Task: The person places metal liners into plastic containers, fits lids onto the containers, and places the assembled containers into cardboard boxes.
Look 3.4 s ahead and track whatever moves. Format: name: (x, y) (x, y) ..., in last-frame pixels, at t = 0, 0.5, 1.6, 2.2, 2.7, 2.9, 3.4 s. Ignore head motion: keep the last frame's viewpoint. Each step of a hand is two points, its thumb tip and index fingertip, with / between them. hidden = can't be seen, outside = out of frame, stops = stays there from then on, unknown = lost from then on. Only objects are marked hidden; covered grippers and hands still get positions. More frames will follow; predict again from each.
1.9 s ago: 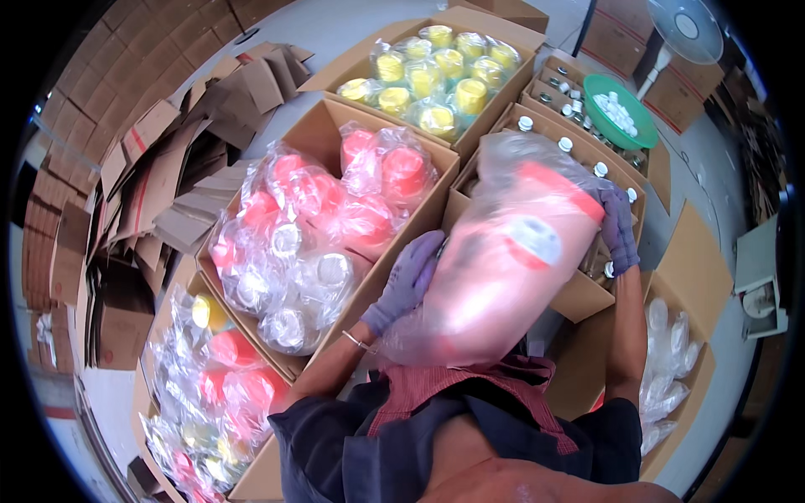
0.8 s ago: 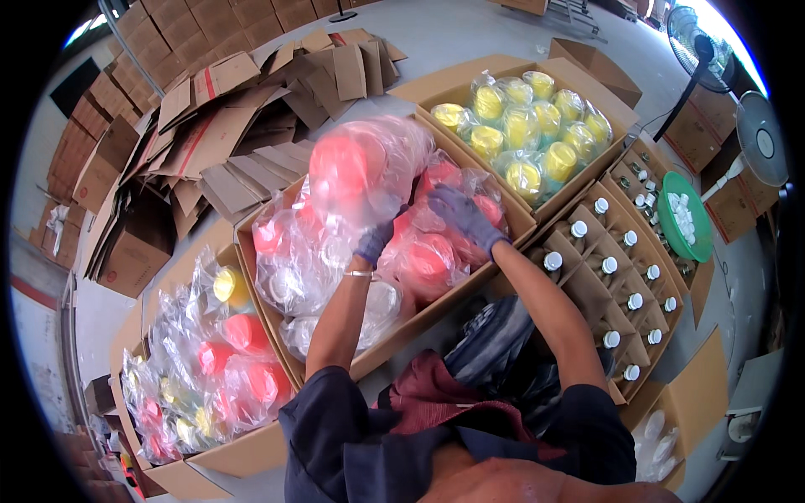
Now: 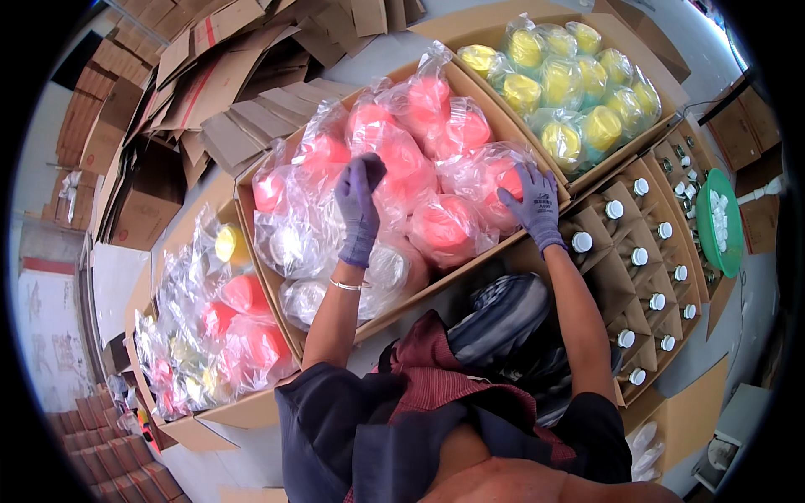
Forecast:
pink thermos in plastic bag: (396, 268) (396, 268) (398, 265) (491, 248) (560, 349) (565, 348) (575, 360)
red lid with black center: hidden hidden hidden (605, 165) (616, 258) (629, 273) (627, 306)
left hand: (361, 164)/(374, 158) (417, 204)/(419, 204) (408, 199)/(405, 200) (429, 298)/(441, 276) (565, 186)/(584, 186) (602, 188)/(626, 206) (616, 259)/(612, 274)
right hand: (500, 192)/(519, 165) (449, 254)/(447, 223) (462, 243)/(469, 221) (655, 213)/(615, 178) (556, 377)/(585, 337) (628, 378)/(660, 346) (662, 348)/(649, 335)

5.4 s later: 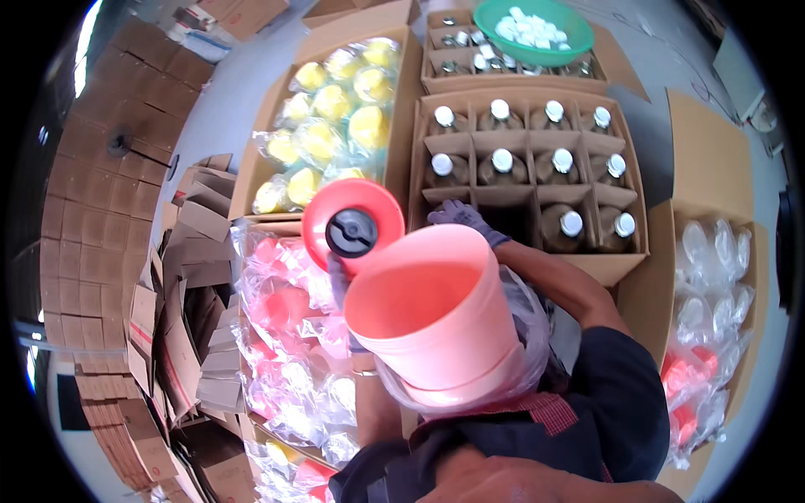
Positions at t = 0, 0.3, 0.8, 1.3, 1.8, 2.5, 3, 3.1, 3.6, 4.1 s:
pink thermos in plastic bag: (443, 327) (443, 327) (443, 327) (443, 327) (443, 327) (481, 350) (494, 343) (489, 344) (474, 358) (512, 376)
red lid with black center: (353, 226) (328, 246) (312, 196) (354, 231) (339, 220) (471, 244) (487, 253) (480, 257) (457, 253) (527, 260)
shiny metal liner: hidden (411, 181) (366, 169) (440, 186) hidden hidden hidden hidden hidden hidden
left hand: (322, 259)/(335, 245) (335, 275)/(349, 260) (361, 223)/(381, 200) (393, 235)/(418, 215) (315, 256)/(326, 229) (396, 232)/(430, 238) (405, 221)/(458, 237) (402, 244)/(445, 249) (422, 237)/(446, 224) (493, 395)/(479, 337)
right hand: (434, 226)/(430, 219) (404, 170)/(397, 135) (458, 260)/(391, 229) (478, 173)/(478, 106) (461, 233)/(450, 220) (527, 207)/(507, 219) (527, 224)/(506, 241) (530, 203)/(509, 242) (492, 278)/(471, 254) (549, 278)/(531, 240)

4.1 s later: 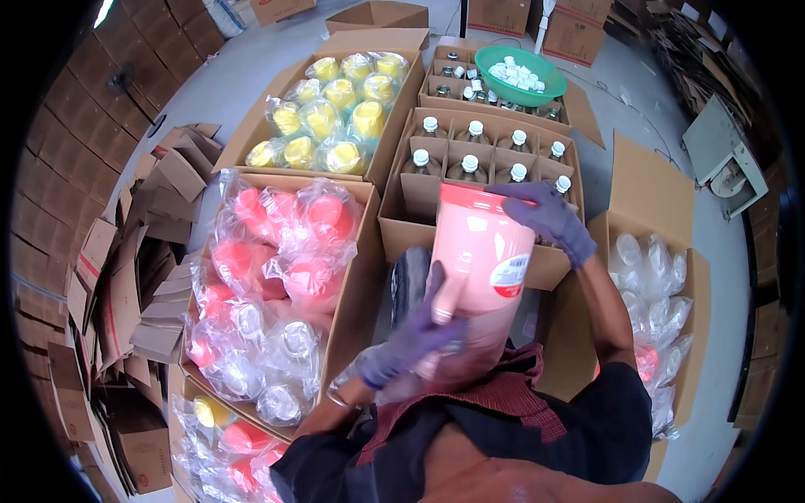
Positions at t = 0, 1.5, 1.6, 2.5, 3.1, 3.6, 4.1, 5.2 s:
pink thermos in plastic bag: (475, 283) (249, 350) (242, 350) (207, 347) stops
red lid with black center: (489, 197) (224, 251) (214, 261) (196, 319) stops
teal thermos in plastic bag: (342, 157) (342, 157) (342, 157) (348, 180) (364, 88) (405, 90) (436, 93) (467, 99)
yellow lid with black center: hidden hidden hidden hidden (345, 135) hidden hidden (452, 101)
left hand: (454, 318)/(442, 272) (212, 339)/(203, 311) (209, 341)/(200, 316) (315, 176)/(311, 154) (319, 165)/(315, 152) (317, 163)/(313, 156) (314, 162)/(313, 154) (349, 168)/(356, 162)
right hand: (505, 211)/(492, 191) (373, 196)/(373, 198) (378, 199)/(379, 201) (369, 166)/(369, 162) (422, 47)/(413, 44) unknown

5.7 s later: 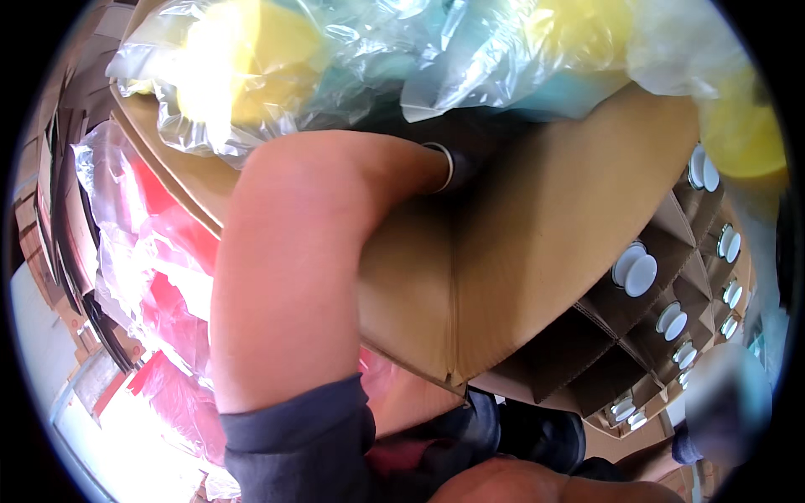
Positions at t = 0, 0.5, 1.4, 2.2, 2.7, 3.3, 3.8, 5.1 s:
teal thermos in plastic bag: (761, 258) (756, 273) (747, 295) (751, 283) (751, 235) (584, 386) (508, 457) (495, 480)
yellow lid with black center: (742, 132) (738, 150) (744, 148) (742, 159) (708, 97) hidden outside outside
left hand: (426, 200)/(423, 198) (431, 208)/(428, 207) (435, 211)/(430, 210) (440, 213)/(435, 212) (462, 150)/(452, 144) (684, 418)/(738, 315) (440, 502)/(469, 482) outside

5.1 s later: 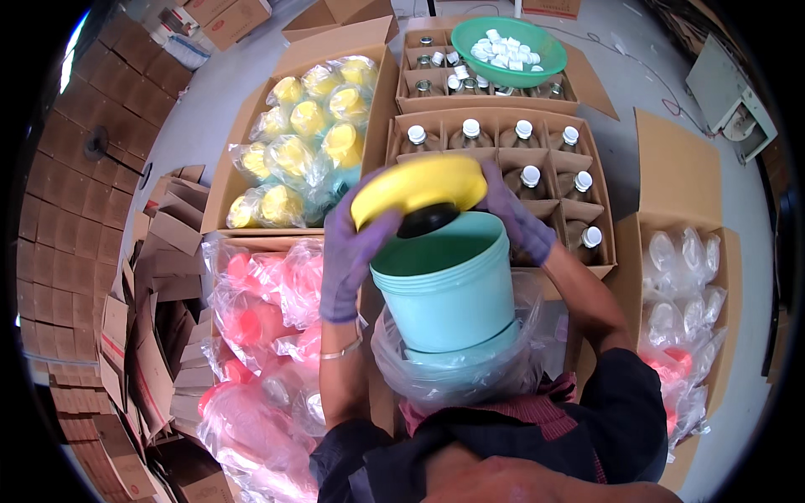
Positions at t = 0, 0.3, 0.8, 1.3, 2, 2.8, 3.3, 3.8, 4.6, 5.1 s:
teal thermos in plastic bag: (453, 308) (460, 304) (460, 304) (460, 304) (462, 321) (473, 331) (467, 329) (466, 342) (478, 348) (475, 352)
yellow lid with black center: (419, 197) (386, 176) (382, 166) (337, 232) (404, 227) (448, 248) (448, 253) (450, 275) (465, 272) (487, 272)
shiny metal liner: hidden (469, 184) (452, 135) (449, 202) hidden hidden hidden hidden hidden hidden
left hand: (397, 208)/(392, 181) (368, 183)/(372, 176) (414, 168)/(434, 160) (385, 216)/(411, 203) (406, 268)/(377, 225) (409, 209)/(456, 210) (375, 260)/(414, 222) (440, 335)/(414, 276) (414, 274)/(427, 269) (503, 310)/(493, 274)
right hand: (473, 166)/(442, 172) (465, 190)/(465, 163) (465, 161)/(449, 120) (473, 203)/(475, 105) (487, 172)/(453, 166) (457, 253)/(453, 237) (480, 287)/(471, 243) (478, 324)/(487, 269) (512, 247)/(489, 258) (514, 225)/(491, 240)

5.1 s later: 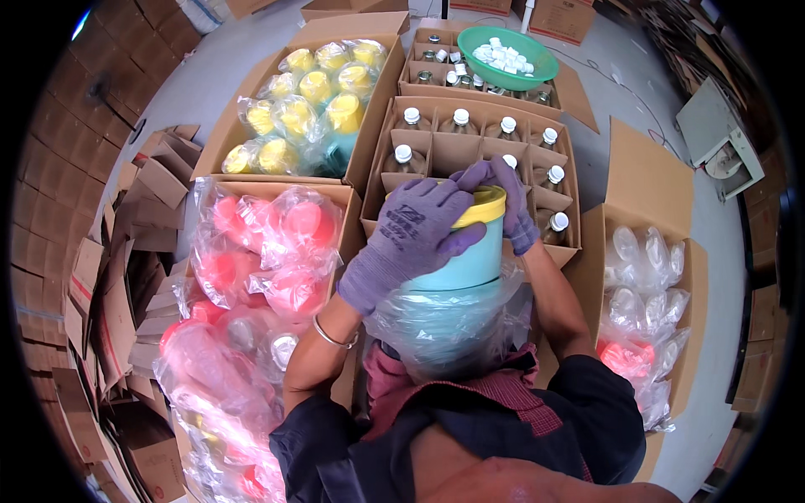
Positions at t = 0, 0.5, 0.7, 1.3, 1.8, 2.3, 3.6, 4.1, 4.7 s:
teal thermos in plastic bag: (447, 283) (494, 297) (483, 301) (433, 294) (376, 287) (208, 335) (253, 292) stops
yellow lid with black center: (463, 202) (526, 216) (499, 208) (427, 193) (451, 193) (224, 257) hidden hidden hidden
pink thermos in plastic bag: (297, 290) (297, 290) (297, 290) (297, 290) (297, 290) (297, 290) (283, 283) (385, 281) (419, 278)
left hand: (475, 232)/(468, 200) (440, 276)/(444, 247) (479, 359)/(461, 282) (362, 166)/(357, 154) (338, 322)/(331, 304) (265, 384)/(261, 375) (282, 316)/(281, 311) (351, 318)/(342, 297) (291, 177)/(315, 162)
right hand: (489, 169)/(468, 181) (544, 255)/(552, 228) (510, 211)/(521, 201) (462, 227)/(458, 185) (441, 162)/(441, 170) (274, 270)/(263, 243) (352, 265)/(347, 238) (443, 116)/(404, 134) (474, 347)/(473, 291)

